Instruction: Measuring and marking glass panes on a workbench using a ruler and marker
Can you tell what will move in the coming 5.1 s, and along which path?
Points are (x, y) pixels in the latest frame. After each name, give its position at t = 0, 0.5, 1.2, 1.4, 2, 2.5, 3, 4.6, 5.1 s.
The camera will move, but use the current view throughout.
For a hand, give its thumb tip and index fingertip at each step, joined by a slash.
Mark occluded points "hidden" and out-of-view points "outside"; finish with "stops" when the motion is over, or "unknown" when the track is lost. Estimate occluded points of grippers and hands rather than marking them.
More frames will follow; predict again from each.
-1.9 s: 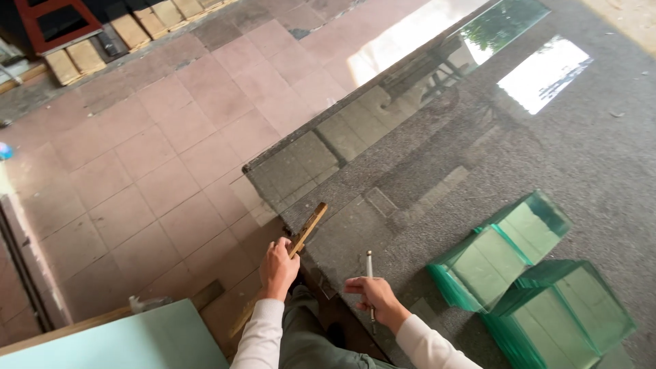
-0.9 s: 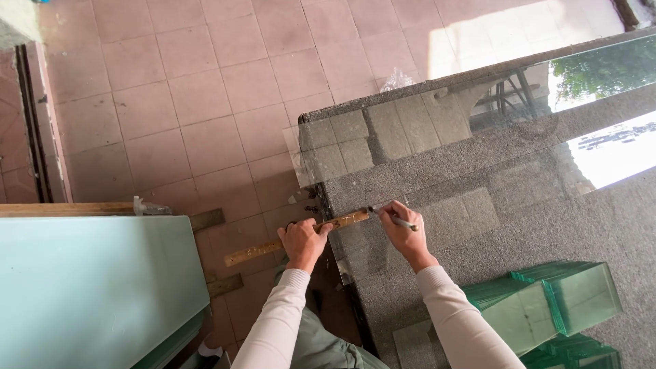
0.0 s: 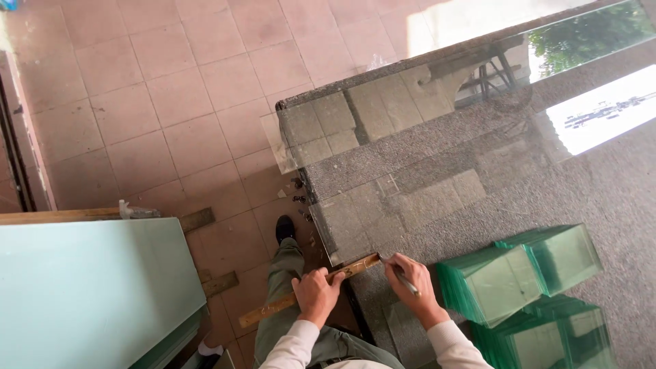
wooden ruler: (310, 290) (322, 236) (310, 290) (311, 252) (316, 229) (285, 222) (284, 214) (326, 269) (324, 269)
pen-shaped metal glass cutter: (401, 276) (427, 328) (371, 294) (420, 313) (436, 329) (410, 210) (377, 178) (410, 281) (400, 298)
long clear glass strip: (492, 169) (494, 169) (509, 185) (509, 185) (498, 177) (482, 169) stops
small clear glass piece: hidden hidden (351, 302) (400, 326) (420, 335) (418, 319) hidden hidden hidden
left hand: (343, 271)/(329, 284) (334, 245)/(332, 242) (323, 301)/(320, 297) (323, 259)/(317, 264) (325, 234)/(323, 237) (308, 209)/(298, 217) (316, 199)/(303, 205) (337, 278)/(323, 273) unknown
right hand: (387, 265)/(393, 272) (417, 326)/(410, 333) (357, 310)/(357, 308) (415, 327)/(419, 330) (431, 333)/(437, 351) (402, 198)/(389, 207) (362, 176)/(362, 175) (400, 277)/(401, 280) unknown

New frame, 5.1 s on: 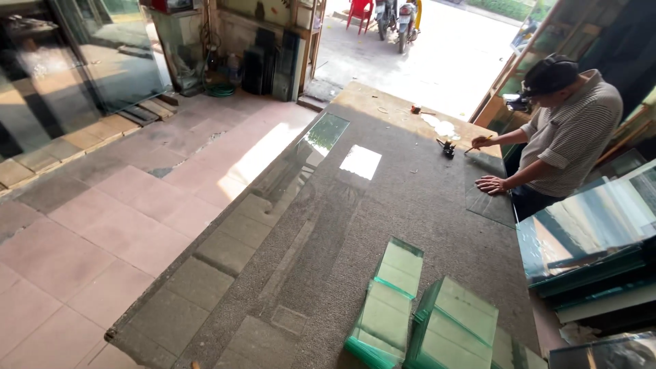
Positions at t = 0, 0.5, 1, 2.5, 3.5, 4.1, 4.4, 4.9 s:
pen-shaped metal glass cutter: outside outside outside (235, 339) (255, 362) outside outside outside
long clear glass strip: (318, 246) (318, 246) (318, 246) (318, 246) (318, 246) (314, 270) (313, 280) (305, 276)

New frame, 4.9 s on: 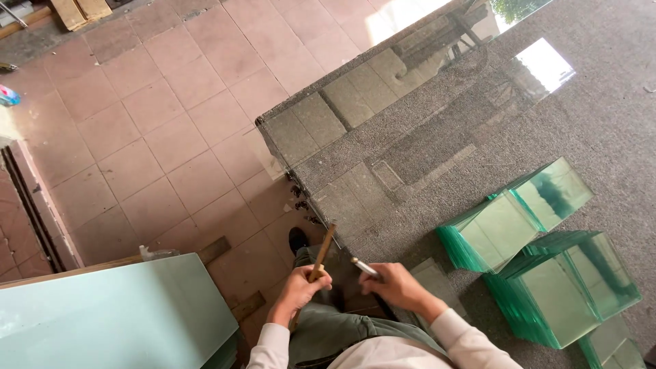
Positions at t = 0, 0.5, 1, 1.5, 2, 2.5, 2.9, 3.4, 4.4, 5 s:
wooden ruler: (315, 274) (281, 229) (285, 216) (285, 215) (316, 261) (317, 222) (286, 234) (308, 262) (284, 228) (284, 217)
pen-shaped metal glass cutter: (369, 271) (445, 276) (374, 173) (353, 173) (392, 227) (431, 277) (438, 278) (383, 262) (449, 279) (436, 255)
long clear glass strip: (446, 144) (443, 141) (436, 132) (436, 132) (436, 132) (444, 144) (436, 147) (436, 147) (441, 146) (434, 144)
small clear glass piece: (351, 282) (426, 293) (420, 282) (420, 282) hidden hidden hidden hidden hidden hidden
small clear glass piece: hidden hidden hidden hidden hidden hidden hidden (356, 279) (432, 295) (426, 284)
left hand: (329, 279)/(325, 279) (302, 210)/(297, 222) (308, 196)/(301, 208) (309, 195)/(302, 207) (342, 238)/(332, 250) (329, 223)/(324, 228) (299, 237)/(296, 236) (323, 265)/(321, 269) (303, 209)/(298, 221) (307, 197)/(302, 207)
right hand: (366, 288)/(367, 288) (446, 282)/(450, 287) (363, 167)/(359, 173) (342, 173)/(345, 174) (377, 219)/(384, 223) (414, 269)/(409, 274) (434, 279)/(420, 280) (375, 277)/(370, 276) (455, 287)/(457, 279) (435, 259)/(441, 268)

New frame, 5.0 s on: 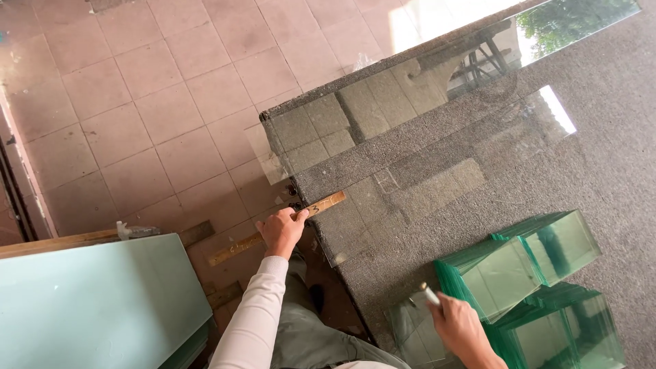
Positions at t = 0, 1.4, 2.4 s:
wooden ruler: (277, 229) (281, 232) (307, 251)
pen-shaped metal glass cutter: (433, 297) (362, 207) (446, 337)
long clear glass strip: (451, 174) (451, 174) (438, 180)
left hand: (305, 211)/(298, 220) (311, 215)/(302, 228) (320, 237)/(317, 241)
right hand: (432, 302)/(436, 312) (351, 205)/(355, 206) (432, 328)/(431, 332)

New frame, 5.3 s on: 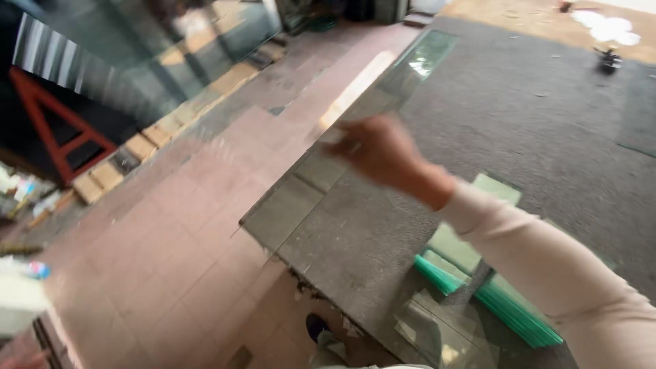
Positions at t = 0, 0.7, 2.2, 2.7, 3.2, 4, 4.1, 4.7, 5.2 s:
wooden ruler: hidden outside outside hidden hidden outside (267, 361) (276, 311) (275, 307)
pen-shaped metal glass cutter: hidden (418, 193) (261, 299) (255, 292) (250, 285) (355, 298) (369, 302) (346, 249) (323, 248)
left hand: (39, 350)/(52, 345) outside/(216, 368) outside unknown
right hand: (319, 145)/(330, 144) (399, 181)/(399, 183) (255, 297)/(253, 300) (263, 262)/(271, 260) (262, 283)/(259, 282) (372, 298)/(356, 292) (370, 296)/(366, 297) (335, 247)/(332, 249) (313, 252)/(314, 252)

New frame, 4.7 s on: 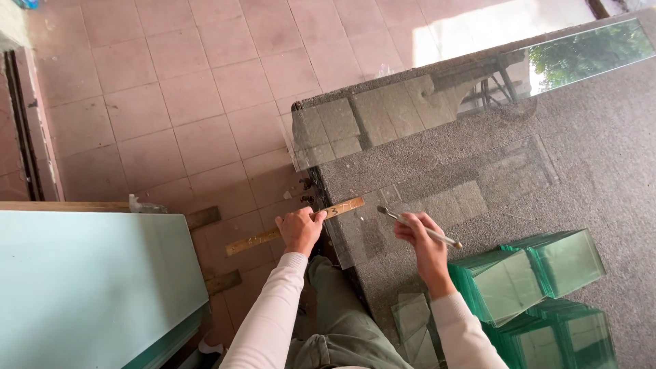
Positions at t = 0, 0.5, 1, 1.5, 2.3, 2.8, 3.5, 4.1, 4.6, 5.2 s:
wooden ruler: (295, 227) (297, 222) (297, 223) (320, 288) (275, 278) (309, 246) (295, 220) (294, 220) (293, 220) (315, 279)
pen-shaped metal glass cutter: (420, 228) (387, 203) (382, 207) (412, 277) (364, 290) (445, 323) (416, 208) (384, 200) (378, 202) (409, 266)
small clear glass piece: hidden hidden hidden hidden (337, 289) (422, 331) stops
left hand: (323, 213)/(314, 220) (325, 209)/(315, 219) (326, 212)/(315, 221) (352, 279)/(332, 280) (293, 273)/(293, 276) (313, 247)/(305, 256) (325, 206)/(313, 218) (323, 205)/(312, 217) (324, 204)/(311, 217) (348, 266)/(333, 277)
right hand: (410, 217)/(402, 215) (374, 200)/(374, 200) (370, 203)/(374, 207) (402, 268)/(407, 276) (353, 299)/(351, 290) (444, 340)/(451, 344) (409, 195)/(397, 205) (371, 196)/(373, 197) (366, 197)/(370, 199) (397, 259)/(405, 266)

